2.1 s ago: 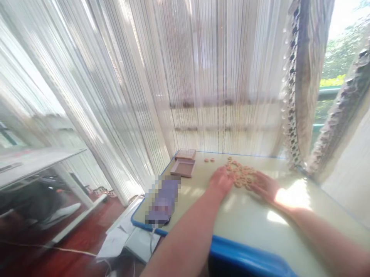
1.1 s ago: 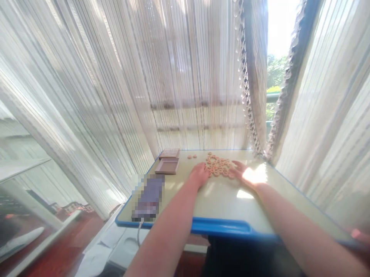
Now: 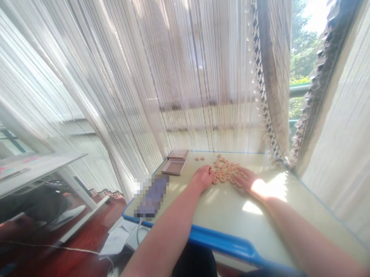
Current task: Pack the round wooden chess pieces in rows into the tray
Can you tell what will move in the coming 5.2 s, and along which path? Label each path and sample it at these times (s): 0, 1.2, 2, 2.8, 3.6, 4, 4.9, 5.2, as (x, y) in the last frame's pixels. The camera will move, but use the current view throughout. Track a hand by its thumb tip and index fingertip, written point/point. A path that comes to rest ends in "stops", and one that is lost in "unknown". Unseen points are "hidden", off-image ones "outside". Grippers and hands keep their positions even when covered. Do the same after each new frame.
shallow square box tray: (173, 167) (173, 167) (173, 167) (177, 168) (174, 169) (175, 169) (191, 160) (195, 164)
left hand: (214, 170)/(212, 172) (212, 174)/(213, 167) (216, 175)/(212, 161) (176, 163)/(176, 164) (166, 170)/(166, 171) (169, 172)/(168, 174) (181, 175)/(182, 169) (181, 174)/(184, 165)

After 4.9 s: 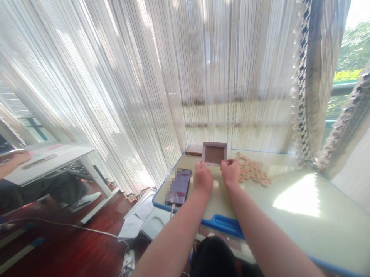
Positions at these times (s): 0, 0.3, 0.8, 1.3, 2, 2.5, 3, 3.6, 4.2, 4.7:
shallow square box tray: (214, 154) (220, 158) (236, 185) (236, 193) (251, 198) (255, 195) stops
left hand: (205, 167)/(205, 161) (207, 166)/(208, 158) (222, 175)/(223, 175) (224, 178)/(224, 175) (229, 180)/(225, 183) (236, 155)/(232, 162) (241, 166)/(239, 167) (236, 172)/(233, 175) (243, 167)/(236, 164) (241, 168)/(238, 162)
right hand: (224, 159)/(226, 159) (235, 161)/(233, 160) (252, 193)/(254, 197) (253, 193)/(256, 199) (263, 173)/(261, 165) (264, 177)/(261, 167) (259, 176)/(254, 176) (261, 178)/(256, 175) (265, 176)/(262, 166) (263, 174)/(258, 168)

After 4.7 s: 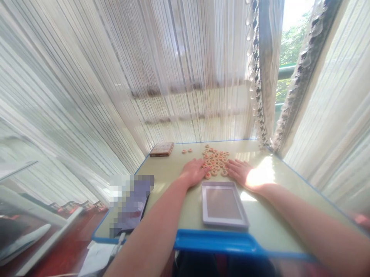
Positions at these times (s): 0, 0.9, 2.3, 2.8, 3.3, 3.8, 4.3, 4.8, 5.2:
left hand: (209, 169)/(206, 161) (200, 157)/(200, 155) (195, 160)/(196, 159) (199, 159)/(198, 157) (201, 158)/(202, 159) (205, 160)/(206, 159) (209, 162)/(211, 166) (205, 162)/(207, 160) (203, 164)/(208, 163)
right hand: (230, 170)/(225, 164) (204, 151)/(202, 145) (216, 153)/(206, 152) (220, 157)/(211, 152) unknown

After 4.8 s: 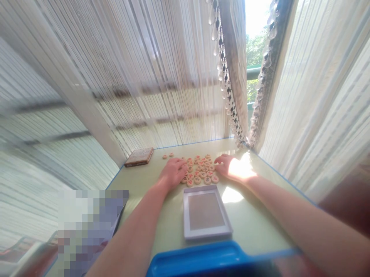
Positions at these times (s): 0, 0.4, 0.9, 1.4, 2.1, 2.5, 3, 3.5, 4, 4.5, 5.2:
left hand: (187, 167)/(189, 165) (185, 170)/(190, 167) (187, 173)/(191, 176) (178, 172)/(182, 173) (186, 176)/(188, 177) (186, 173)/(189, 174) (166, 165)/(167, 156) (166, 161)/(164, 154) (176, 156)/(176, 156) (171, 160)/(175, 156) (171, 155)/(174, 156)
right hand: (218, 164)/(214, 163) (210, 168)/(206, 168) (206, 171)/(202, 173) (209, 173)/(201, 174) (202, 181)/(194, 179) (201, 179)/(193, 172) (207, 168)/(207, 158) (210, 169)/(208, 159) (213, 164)/(208, 160) (218, 157)/(212, 157) (213, 164)/(212, 164)

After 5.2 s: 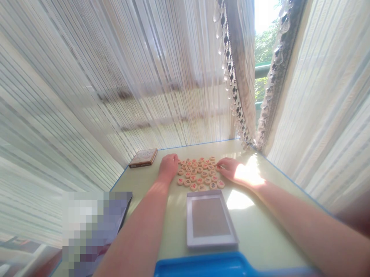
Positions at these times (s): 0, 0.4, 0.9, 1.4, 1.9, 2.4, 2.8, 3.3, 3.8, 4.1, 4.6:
round wooden chess piece: hidden hidden hidden hidden hidden (188, 163) (198, 168) (203, 174) (203, 175) (205, 176) (202, 193)
left hand: (175, 157)/(178, 158) (171, 161)/(175, 163) (183, 170)/(186, 169) (184, 166)/(186, 161) (189, 168)/(189, 170) (190, 164)/(191, 160) (204, 174)/(200, 168) (206, 180)/(205, 176) (206, 175)/(206, 181) (207, 181)/(207, 188) (193, 187)/(189, 192)
right hand: (218, 168)/(216, 168) (219, 169)/(217, 170) (218, 170)/(217, 171) (218, 169)/(216, 169) (211, 187)/(208, 184) (217, 184)/(214, 185) (209, 179)/(208, 169) (209, 178)/(205, 173) (208, 179)/(200, 170) (209, 176)/(203, 172) (206, 197)/(200, 194)

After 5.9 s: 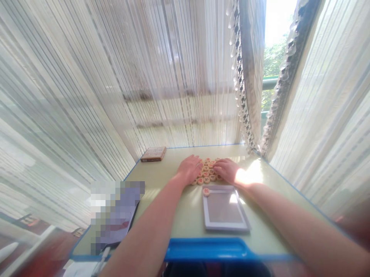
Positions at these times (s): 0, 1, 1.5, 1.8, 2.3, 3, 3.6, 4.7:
round wooden chess piece: hidden hidden hidden hidden (196, 168) (208, 165) (213, 167) (214, 191)
left hand: (203, 165)/(204, 162) (195, 166)/(198, 165) (197, 166)/(198, 167) (200, 167)/(199, 170) (198, 168)/(195, 167) (210, 166)/(205, 165) (215, 169)/(212, 164) (204, 170)/(201, 173)
right hand: (215, 168)/(212, 168) (221, 164)/(220, 169) (219, 167)/(218, 169) (219, 169)/(218, 171) (216, 181)/(213, 182) (215, 175)/(214, 174) (215, 173)/(214, 169) (216, 193)/(220, 192)

